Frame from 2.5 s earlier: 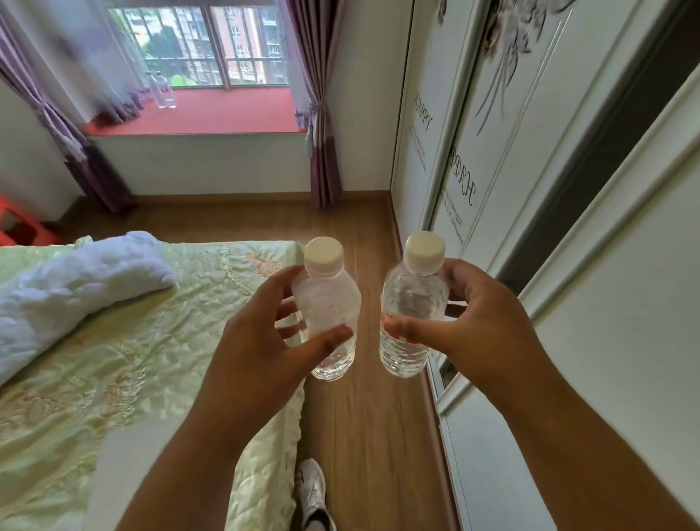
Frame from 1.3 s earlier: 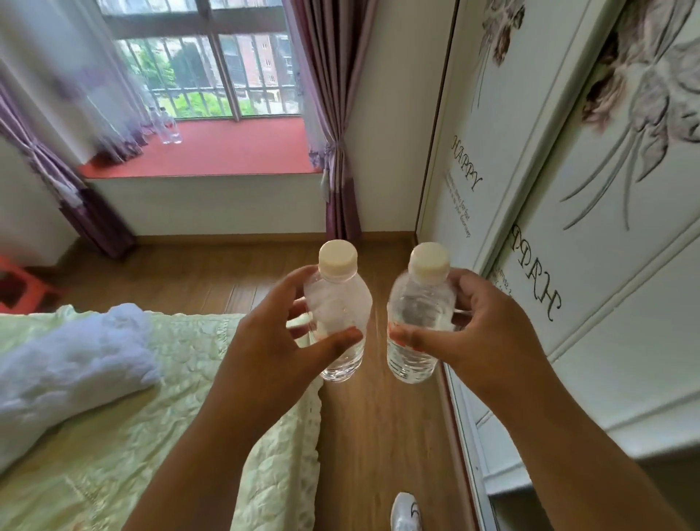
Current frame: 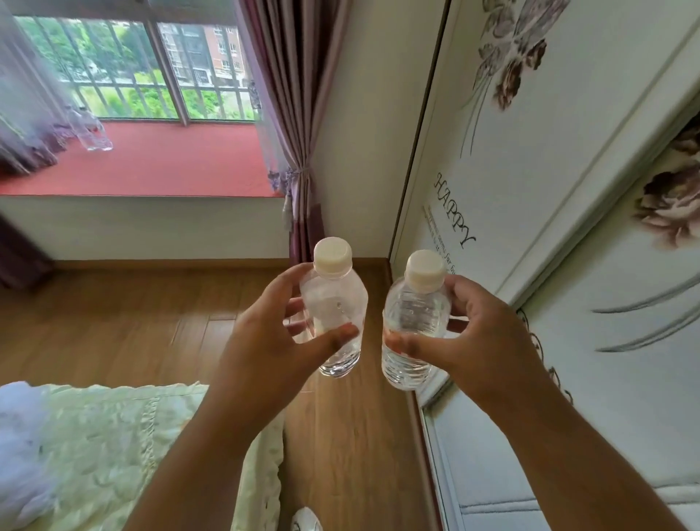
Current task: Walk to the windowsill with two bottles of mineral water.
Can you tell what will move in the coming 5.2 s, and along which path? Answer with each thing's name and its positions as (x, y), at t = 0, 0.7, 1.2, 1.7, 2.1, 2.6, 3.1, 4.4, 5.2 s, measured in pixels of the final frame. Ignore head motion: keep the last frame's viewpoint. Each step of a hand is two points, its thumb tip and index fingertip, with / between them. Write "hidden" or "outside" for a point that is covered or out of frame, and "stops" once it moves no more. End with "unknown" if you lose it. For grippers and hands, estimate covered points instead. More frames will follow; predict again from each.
clear water bottle with white cap: (335, 308) (269, 208) (251, 152) (239, 138) (210, 101) (111, 101) (10, 104) outside outside
clear ribbed water bottle with white cap: (416, 321) (326, 209) (299, 144) (281, 130) (254, 99) (154, 98) (52, 92) outside outside
left hand: (357, 342)/(322, 268) (286, 228)/(258, 182) (275, 164)/(233, 134) (258, 146)/(223, 123) (226, 109)/(200, 87) (131, 108)/(93, 87) (37, 106)/outside outside outside
right hand: (393, 344)/(421, 283) (310, 220)/(329, 189) (289, 157)/(290, 131) (275, 143)/(274, 122) (246, 112)/(250, 90) (149, 109)/(148, 91) (53, 102)/(37, 87) outside outside

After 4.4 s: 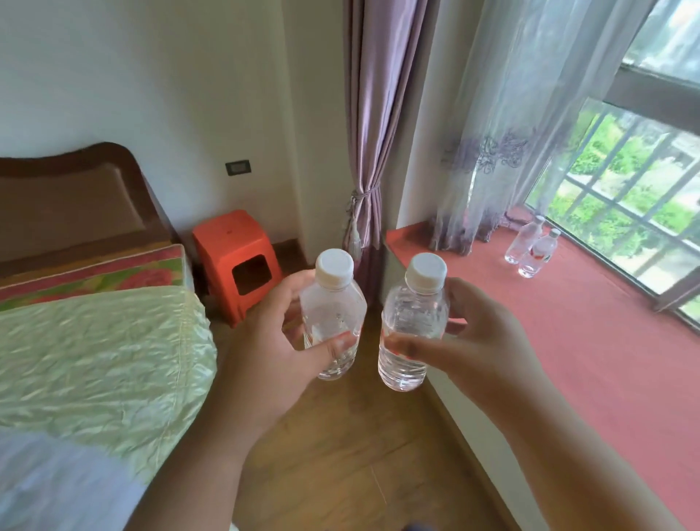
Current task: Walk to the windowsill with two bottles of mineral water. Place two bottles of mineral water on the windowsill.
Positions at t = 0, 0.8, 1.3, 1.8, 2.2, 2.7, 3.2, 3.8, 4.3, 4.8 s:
clear water bottle with white cap: (334, 314) (318, 199) (361, 163) (413, 119) (448, 141) (491, 158) (493, 198) (498, 224) (506, 234) (510, 242)
clear ribbed water bottle with white cap: (413, 322) (368, 197) (400, 161) (444, 139) (475, 167) (524, 179) (531, 219) (524, 251) (534, 256) (554, 265)
left hand: (356, 345)/(325, 277) (334, 195)/(313, 158) (372, 160)/(361, 130) (414, 124)/(418, 99) (445, 147)/(458, 125) (490, 162)/(502, 139) (493, 198)/(506, 182) (497, 224)/(510, 214) (510, 236)/(511, 229) (515, 241)/(517, 237)
right hand: (391, 351)/(412, 290) (354, 198)/(367, 169) (385, 154)/(403, 136) (425, 135)/(450, 124) (456, 158)/(484, 153) (508, 170)/(536, 164) (516, 208)/(544, 206) (513, 240)/(535, 238) (531, 246)/(537, 251) (547, 258)/(556, 258)

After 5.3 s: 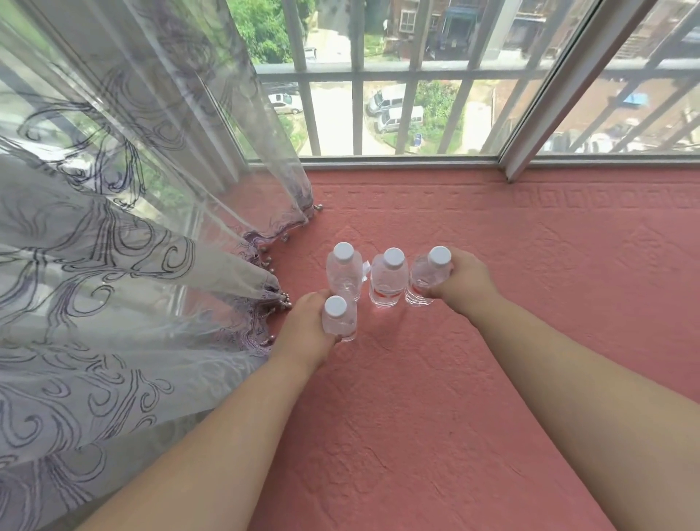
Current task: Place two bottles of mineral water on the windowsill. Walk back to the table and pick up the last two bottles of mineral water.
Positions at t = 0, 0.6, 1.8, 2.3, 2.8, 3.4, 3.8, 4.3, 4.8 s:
clear ribbed water bottle with white cap: (428, 276) (428, 275) (523, 396) (523, 396) (523, 396) hidden hidden hidden hidden
left hand: (346, 327)/(345, 310) (346, 331)/(334, 291) unknown
right hand: (418, 287)/(422, 267) (418, 289)/(438, 252) unknown

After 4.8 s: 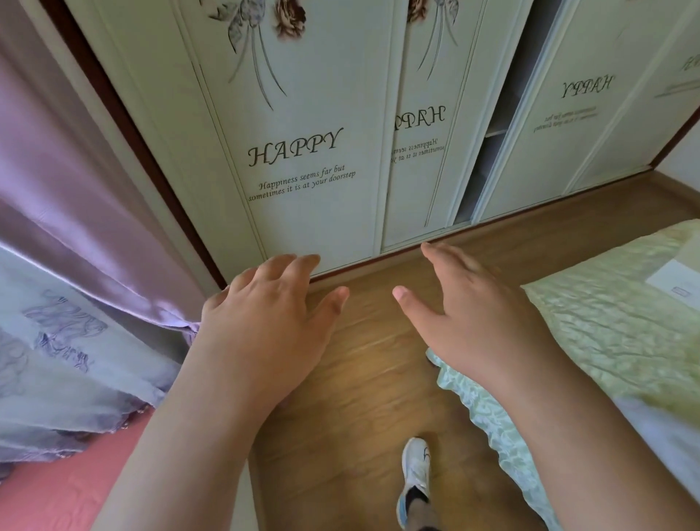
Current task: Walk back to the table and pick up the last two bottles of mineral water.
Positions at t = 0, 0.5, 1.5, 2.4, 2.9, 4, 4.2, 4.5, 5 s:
left hand: (346, 281)/(321, 244) (406, 151)/(376, 136) (395, 71)/(390, 67) (466, 43)/(463, 41) (531, 47)/(531, 46) (607, 22)/(611, 21) (639, 13)/(642, 10) (661, 16)/(663, 14) (690, 19)/(692, 19)
right hand: (400, 280)/(423, 235) (434, 157)/(444, 133) (414, 81)/(438, 75) (486, 54)/(508, 51) (548, 58)/(575, 58) (624, 31)/(652, 34) (655, 21)/(684, 21) (681, 22)/outside outside

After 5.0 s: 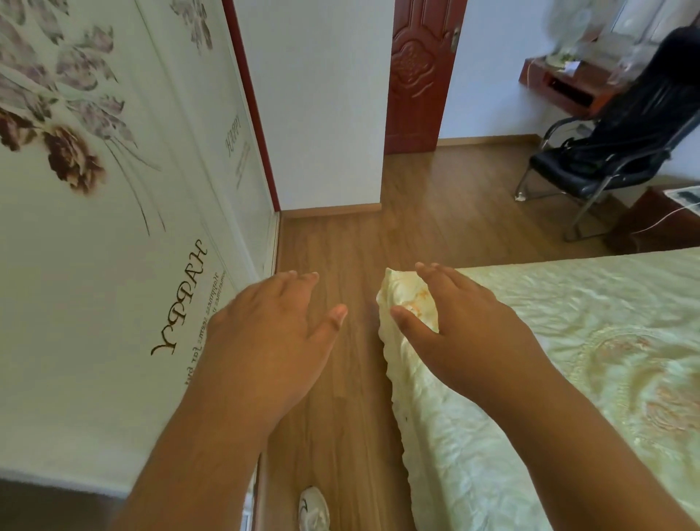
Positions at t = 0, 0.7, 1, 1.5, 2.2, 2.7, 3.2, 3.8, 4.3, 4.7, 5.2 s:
left hand: (342, 301)/(316, 261) (294, 185)/(284, 169) (304, 156)/(290, 145) (337, 116)/(320, 109) (326, 89)/(319, 86) (297, 74)/(294, 71) (307, 63)/(302, 60) (349, 43)/(345, 41) (380, 34)/(382, 33) (387, 34)/(391, 35) (411, 37)/(415, 38)
right hand: (392, 301)/(414, 256) (330, 190)/(356, 166) (335, 160)/(353, 142) (362, 112)/(373, 99) (346, 93)/(360, 84) (311, 79)/(325, 69) (322, 64)/(333, 59) (359, 43)/(373, 37) (390, 37)/(408, 30) (396, 38)/(414, 33) (421, 42)/(438, 40)

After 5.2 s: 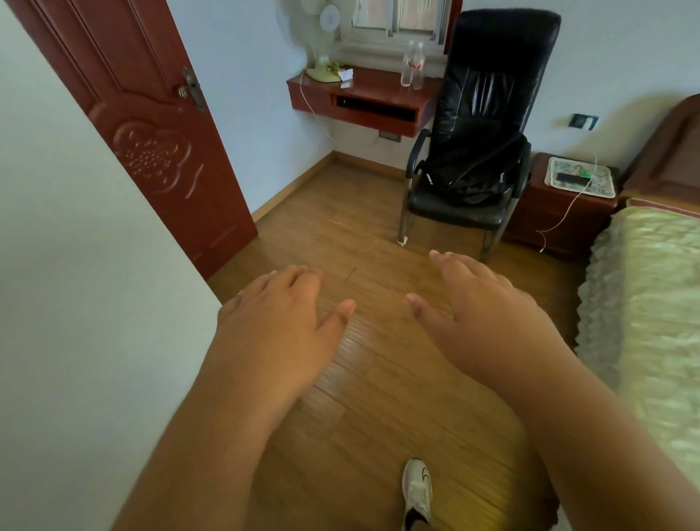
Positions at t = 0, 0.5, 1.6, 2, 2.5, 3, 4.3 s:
left hand: (355, 296)/(329, 260) (410, 185)/(379, 170) (374, 79)/(366, 73) (375, 71)/(365, 68) (380, 49)/(365, 47) (393, 39)/(383, 37) (336, 12)/(326, 10)
right hand: (405, 291)/(432, 240) (441, 183)/(455, 147) (395, 91)/(415, 72) (394, 79)/(409, 66) (400, 45)/(407, 34) (411, 35)/(422, 25) (349, 14)/(354, 7)

